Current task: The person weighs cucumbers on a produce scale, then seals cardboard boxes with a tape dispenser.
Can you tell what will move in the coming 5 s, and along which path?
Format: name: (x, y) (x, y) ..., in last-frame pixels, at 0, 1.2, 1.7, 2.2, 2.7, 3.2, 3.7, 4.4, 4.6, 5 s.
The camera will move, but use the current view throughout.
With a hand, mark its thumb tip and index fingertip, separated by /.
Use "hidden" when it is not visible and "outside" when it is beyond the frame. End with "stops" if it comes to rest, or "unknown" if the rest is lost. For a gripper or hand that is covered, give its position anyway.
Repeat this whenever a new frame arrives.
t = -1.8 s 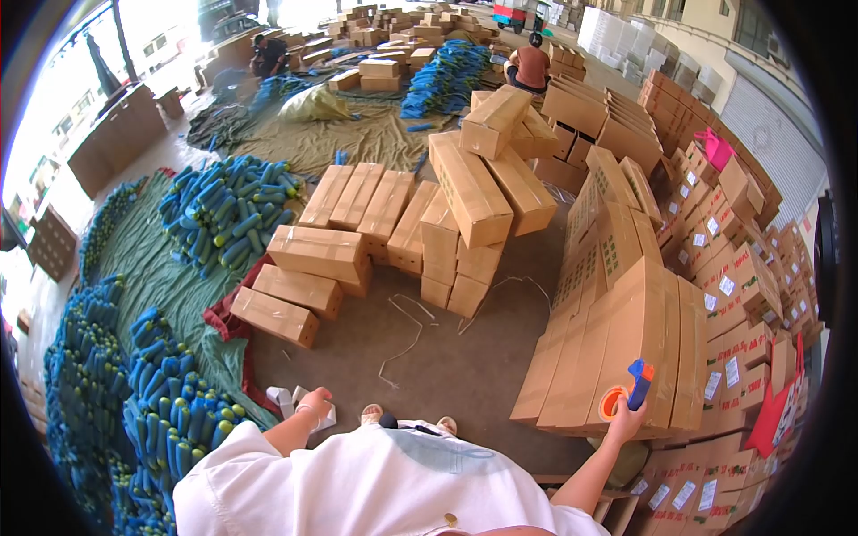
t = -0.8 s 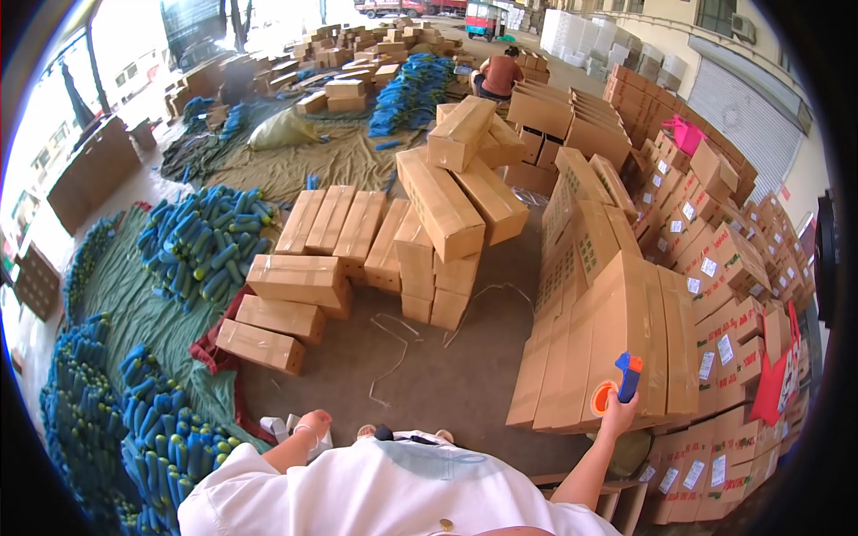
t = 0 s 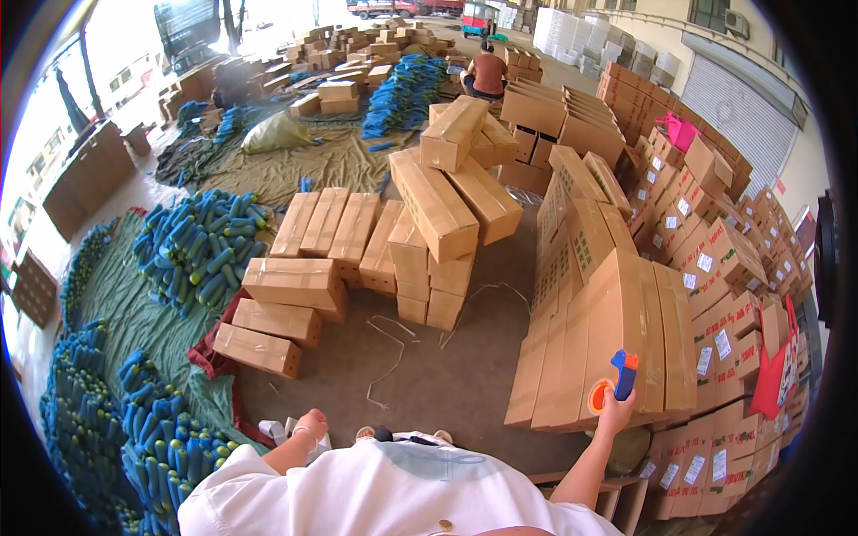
blue and orange tape dispenser: (615, 381) (614, 381) (618, 382) (615, 405) (507, 449) (442, 489) (464, 488) (474, 497) (467, 503) (436, 494)
left hand: (324, 425)/(321, 420) (318, 423)/(319, 420) (318, 423)/(319, 422) (324, 417)/(323, 417) (331, 400)/(332, 404) (323, 410)/(320, 423) (297, 475)/(301, 479) outside outside (301, 531)/(301, 531)
right hand: (609, 389)/(630, 387) (608, 389)/(630, 387) (610, 390)/(623, 386) (610, 411)/(620, 409) (501, 455)/(519, 453) (447, 486)/(447, 491) (470, 485)/(467, 486) (479, 493)/(478, 492) (470, 496)/(470, 497) (440, 488)/(442, 488)

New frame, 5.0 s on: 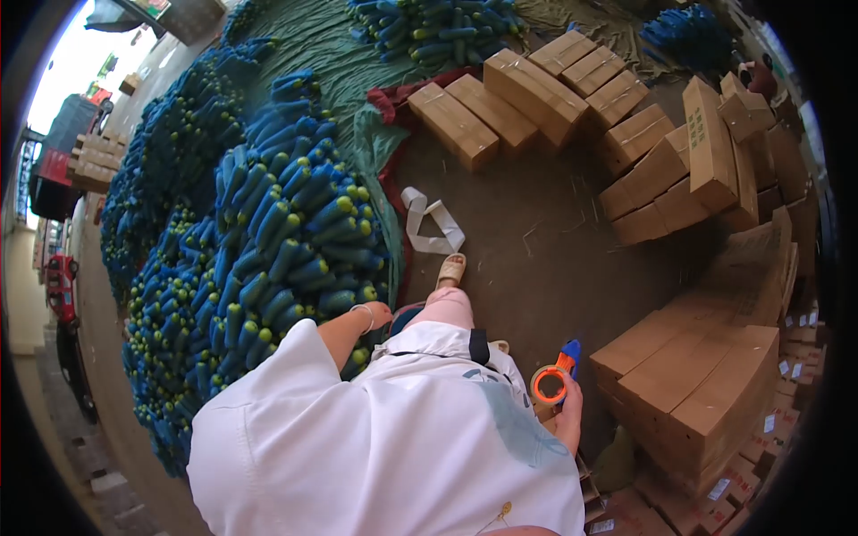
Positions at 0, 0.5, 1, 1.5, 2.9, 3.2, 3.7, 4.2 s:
blue and orange tape dispenser: (555, 374) (556, 309) (579, 224) (476, 133) outside hidden hidden hidden
left hand: (393, 317)/(390, 317) (422, 217)/(421, 223) (513, 193)/(511, 194) (482, 149)/(471, 137) (350, 86)/(338, 95) (403, 161)/(402, 179) (526, 289)/(530, 296) (561, 291)/(564, 287)
right hand: (567, 372)/(562, 372) (567, 308)/(563, 312) (590, 228)/(580, 227) (490, 139)/(475, 128) outside/(327, 12) outside (166, 69)/(147, 97) (165, 448)/(186, 480)

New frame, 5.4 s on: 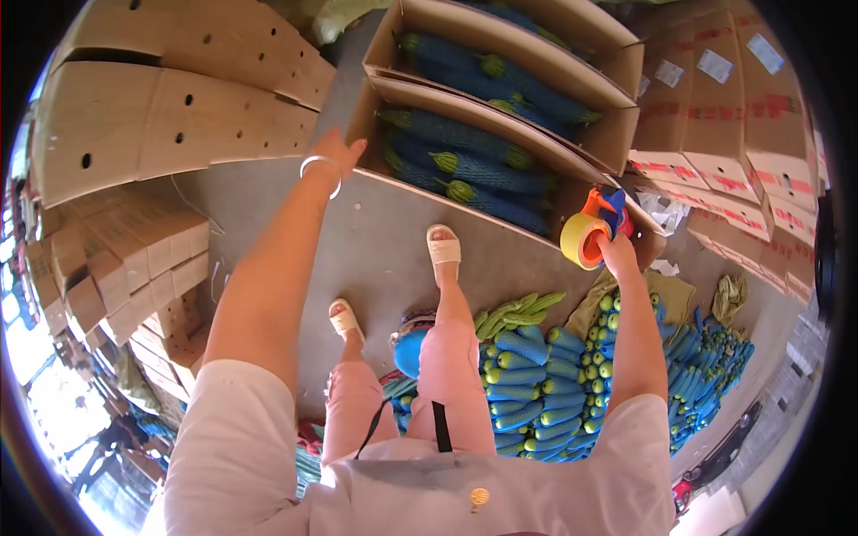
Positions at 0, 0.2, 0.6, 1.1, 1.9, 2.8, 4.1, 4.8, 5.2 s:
blue and orange tape dispenser: (595, 228) (586, 231) (447, 278) (348, 255) (345, 246) (350, 245) (286, 322) (286, 323) (292, 312)
long cardboard box of cucumbers: (476, 163) (460, 165) (344, 281) (317, 287) (310, 274) (317, 272) (317, 281) (310, 295) (328, 263)
left hand: (355, 144)/(337, 134) (346, 145)/(334, 153) (256, 313)/(255, 321) (281, 338)/(277, 339) (290, 337)/(271, 325) (311, 329)/(299, 319) (280, 314)/(275, 314) (271, 329)/(276, 325) (285, 306)/(292, 303)
right hand: (596, 236)/(605, 231) (590, 236)/(602, 236) (464, 279)/(471, 264) (351, 256)/(352, 249) (345, 254)/(356, 245) (353, 253)/(365, 245) (298, 317)/(272, 318) (303, 322)/(280, 325) (307, 312)/(285, 313)

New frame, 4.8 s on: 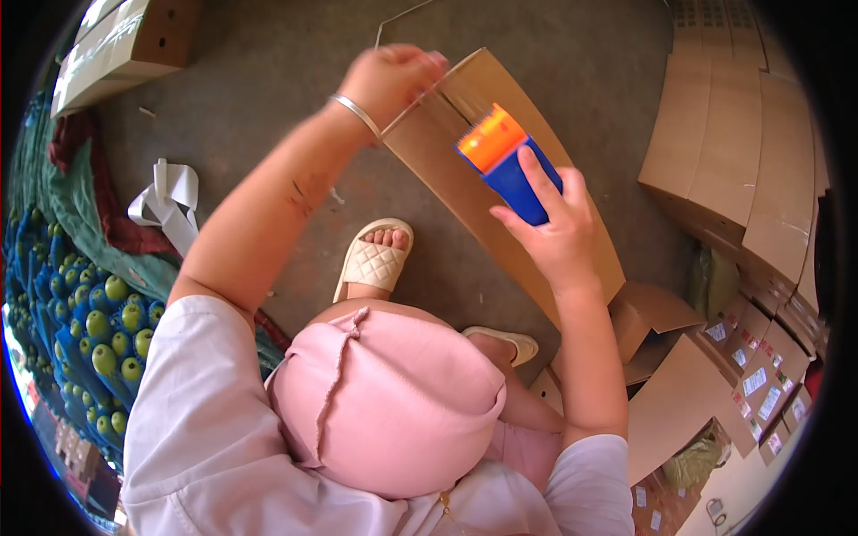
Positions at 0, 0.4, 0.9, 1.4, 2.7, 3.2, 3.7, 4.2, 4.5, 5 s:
blue and orange tape dispenser: (508, 163) (520, 177) (565, 230) (605, 324) (629, 294) (635, 429) (593, 486) (555, 438) (571, 411) (551, 388)
long cardboard box of cucumbers: (504, 194) (501, 188) (501, 191) (494, 204) (523, 206) (552, 271) (544, 292) (534, 319) (559, 323) (510, 291)
left hand: (439, 62)/(436, 77) (421, 79)/(413, 91) (480, 88)/(437, 76) (447, 66)/(417, 46) (424, 149)/(393, 93) (467, 234)/(522, 183) (462, 232)/(554, 234) (465, 335)/(513, 310) (590, 371)/(571, 370) (569, 247)/(562, 243)
right hand: (497, 217)/(525, 152) (513, 224)/(532, 163) (562, 274)/(580, 226) (596, 346)/(613, 319) (624, 293)/(642, 282) (622, 439)/(663, 427) (571, 491)/(617, 490) (526, 448)/(578, 442) (537, 423)/(589, 420) (528, 400)/(567, 386)

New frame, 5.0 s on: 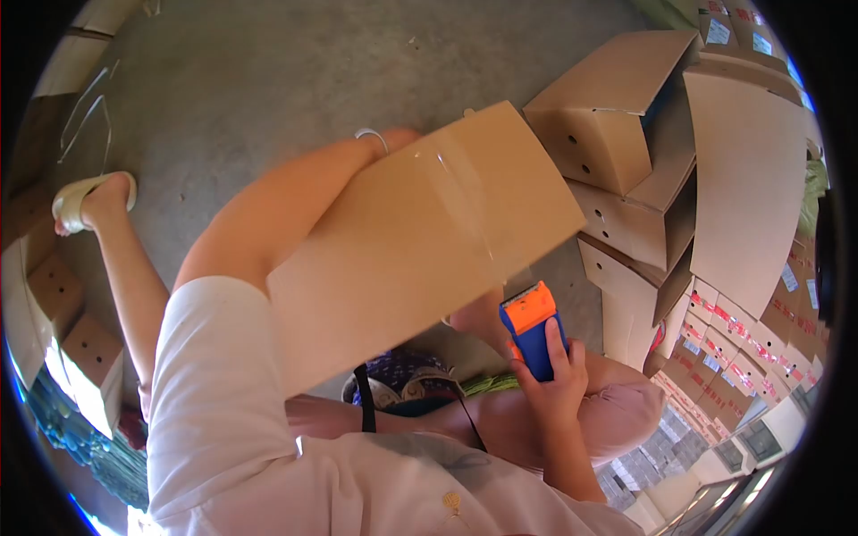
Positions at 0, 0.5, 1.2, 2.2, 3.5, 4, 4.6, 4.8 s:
blue and orange tape dispenser: (535, 330) (444, 143) (427, 160) (482, 426) (390, 428) (206, 328) (365, 361) (290, 288)
long cardboard box of cucumbers: (422, 241) (343, 233) (287, 116) (354, 265) (394, 262) (317, 233) (272, 177) (251, 183)
left hand: (425, 137)/(425, 135) (405, 242)/(395, 144) (239, 38)/(239, 40) (331, 330)/(278, 293) (274, 265)/(269, 259) (264, 354)/(212, 318) (159, 291)/(130, 252) (145, 274)/(131, 229)
right hand: (517, 360)/(553, 315) (431, 191)/(467, 118) (425, 199)/(437, 154) (479, 440)/(522, 399) (404, 453)/(395, 427) (218, 357)/(203, 301) (379, 383)/(366, 356) (308, 315)/(292, 278)

